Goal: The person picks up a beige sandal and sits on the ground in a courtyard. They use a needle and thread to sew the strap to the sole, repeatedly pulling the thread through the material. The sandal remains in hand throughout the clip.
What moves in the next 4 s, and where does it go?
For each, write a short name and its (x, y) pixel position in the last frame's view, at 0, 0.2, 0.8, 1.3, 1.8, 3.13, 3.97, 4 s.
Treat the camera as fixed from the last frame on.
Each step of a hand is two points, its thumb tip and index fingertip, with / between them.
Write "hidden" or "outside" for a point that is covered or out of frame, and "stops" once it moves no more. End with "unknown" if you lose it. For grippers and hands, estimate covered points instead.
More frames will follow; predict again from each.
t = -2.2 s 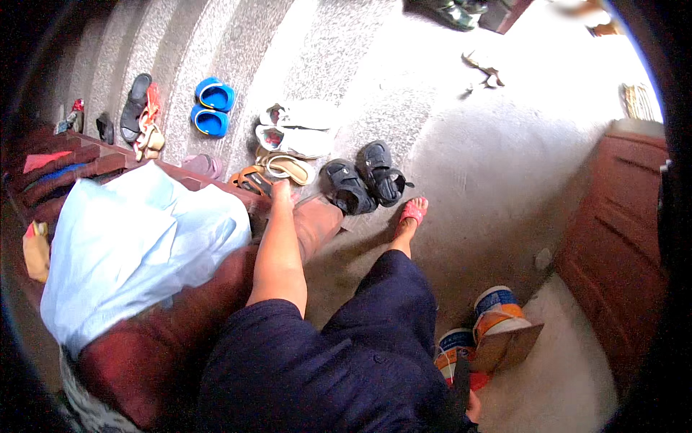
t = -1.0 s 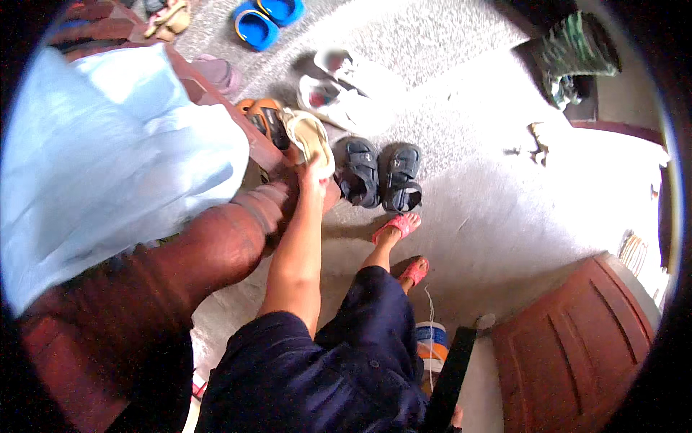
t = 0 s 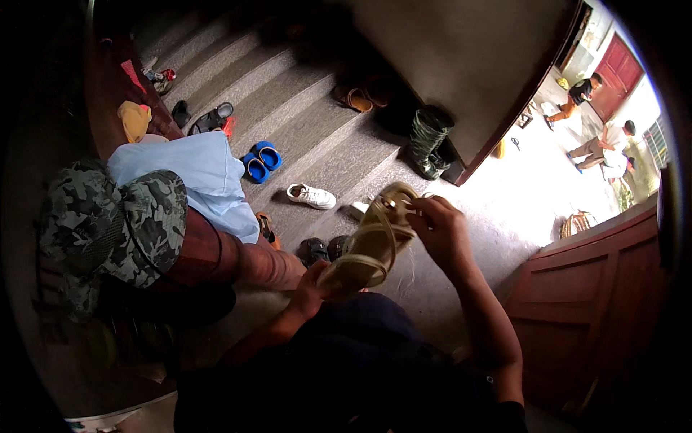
beige sandal with white straps: (371, 245) (373, 253) (379, 269) (380, 282) (379, 298) (390, 297) (455, 317) (458, 314)
left hand: (340, 283)/(336, 270) (339, 293)/(337, 277) (340, 302)/(343, 291) (400, 260)/(396, 242) (409, 276)/(407, 258) (417, 274)/(421, 256) (483, 306)/(484, 303) (485, 305)/(486, 302)
right hand: (410, 217)/(412, 207) (407, 228)/(407, 215) (412, 241)/(410, 232) (403, 255)/(403, 249) (422, 243)/(422, 247) (440, 267)/(443, 258) (510, 298)/(510, 297) (512, 297)/(513, 296)

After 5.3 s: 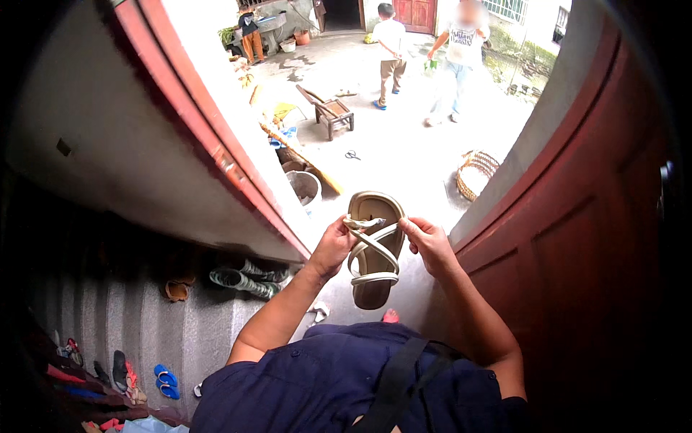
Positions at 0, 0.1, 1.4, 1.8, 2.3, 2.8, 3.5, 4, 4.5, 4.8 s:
beige sandal with white straps: (375, 249) (388, 225) (422, 71) (424, 60) (417, 48) (408, 39) (377, 38) (367, 42) (373, 42) (373, 53)
left hand: (361, 226)/(365, 218) (371, 204)/(375, 196) (412, 61)/(407, 62) (413, 54)/(409, 55) (408, 44)/(405, 45) (399, 36)/(397, 36) (373, 36)/(370, 35) (363, 40)/(360, 38) (359, 65)/(359, 66) (359, 73)/(359, 74)
right hand: (401, 223)/(394, 225) (412, 192)/(406, 194) (426, 61)/(428, 66) (425, 50)/(427, 55) (416, 40)/(419, 44) (404, 34)/(407, 37) (379, 36)/(383, 37) (370, 40)/(371, 41) (375, 43)/(377, 43) (376, 54)/(378, 56)

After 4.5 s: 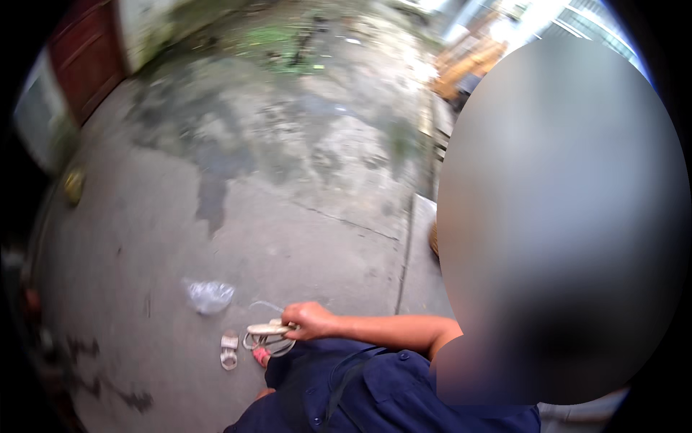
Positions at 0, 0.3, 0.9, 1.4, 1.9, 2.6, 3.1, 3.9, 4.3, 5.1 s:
beige sandal with white straps: (270, 336) (301, 341) (318, 308) (318, 344) (330, 379) (305, 363) (299, 363) (303, 364) (292, 375) (284, 369)
needle with white thread: (266, 306) (298, 303) (312, 292) hidden hidden hidden hidden hidden (294, 376) (286, 369)
left hand: (273, 363)/(268, 361) (279, 361)/(276, 358) (287, 323)/(286, 321) (245, 314)/(243, 317) (309, 383)/(307, 372) (299, 367)/(283, 351) (289, 361)/(280, 352) (301, 368)/(293, 359) (289, 380)/(276, 372) (283, 372)/(272, 364)
right hand: (288, 334)/(287, 325) (314, 338)/(318, 333) (333, 313)/(336, 313) (328, 336)/(330, 334) (336, 371)/(338, 367) (301, 348)/(302, 345) (299, 354)/(301, 353) (304, 364)/(305, 362) (299, 376)/(298, 374) (289, 370)/(290, 367)

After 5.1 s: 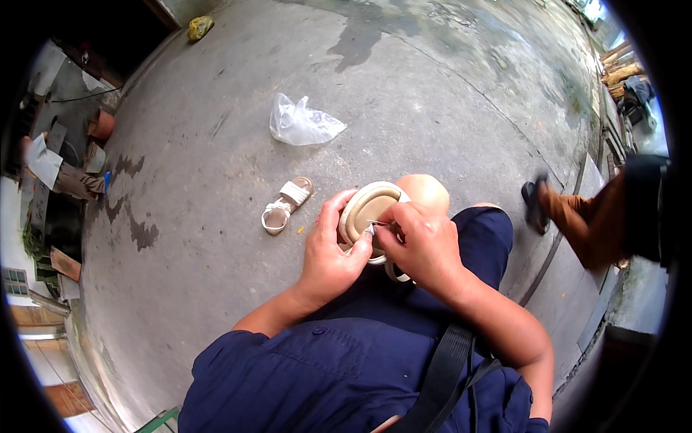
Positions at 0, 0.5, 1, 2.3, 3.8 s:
beige sandal with white straps: (374, 223) (377, 224) (378, 231) (385, 242) (388, 245)
needle with white thread: (379, 223) (375, 227) (382, 241) (380, 255) (382, 256)
left hand: (365, 233)/(352, 193) (368, 234)/(356, 197) (364, 238)/(352, 207) (371, 253)/(365, 214) (370, 260)/(362, 217)
right hand: (384, 229)/(392, 224) (387, 228)/(394, 227) (400, 253)/(401, 244) (397, 272)/(393, 266) (390, 269)/(390, 262)

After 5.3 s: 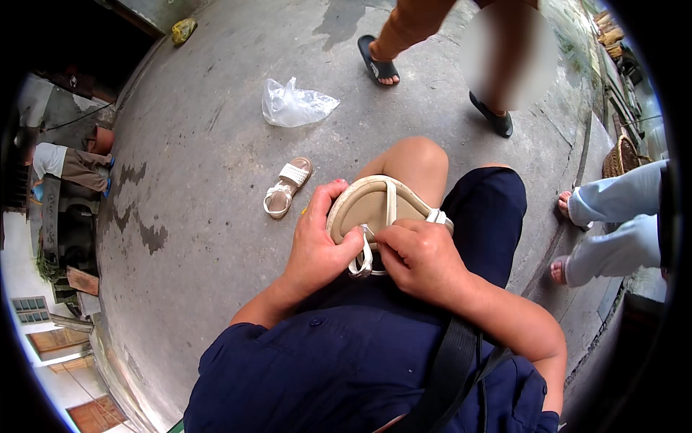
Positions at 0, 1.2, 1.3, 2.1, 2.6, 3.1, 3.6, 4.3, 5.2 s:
needle with white thread: (372, 233) (380, 226) (384, 229) (383, 230) (385, 223) (392, 219) (391, 229) (386, 224) (387, 223)
left hand: (354, 227)/(345, 188) (371, 236)/(356, 192) (371, 236)/(355, 193) (366, 232)/(356, 187) (366, 232)/(358, 186) (371, 236)/(360, 199) (374, 230)/(364, 191) (368, 226)/(362, 186) (379, 229)/(367, 179)
right hand: (384, 248)/(391, 248) (390, 239)/(391, 236) (395, 240)/(398, 238) (399, 243)/(396, 237) (392, 237)/(398, 234) (401, 233)/(408, 235) (401, 239)/(407, 240) (393, 234)/(399, 235) (396, 238)/(394, 235)

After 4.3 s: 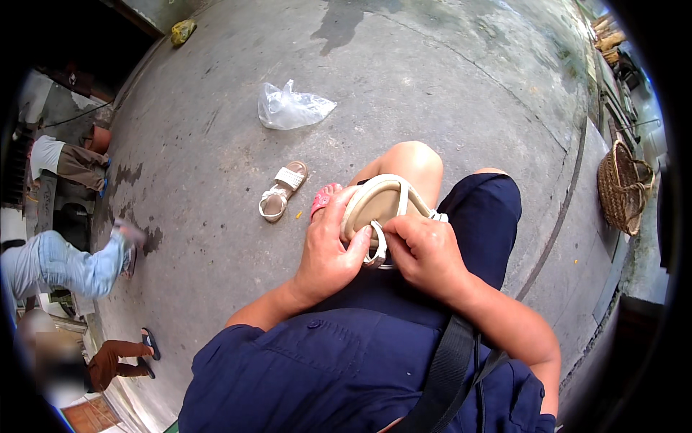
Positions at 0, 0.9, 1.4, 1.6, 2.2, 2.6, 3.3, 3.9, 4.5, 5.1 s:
left hand: (363, 228)/(358, 189) (375, 231)/(364, 182) (366, 223)/(361, 176) (362, 220)/(356, 174) (359, 220)/(361, 177) (356, 228)/(360, 177) (362, 232)/(369, 186) (362, 234)/(368, 190) (367, 235)/(364, 188) (366, 230)/(363, 186)

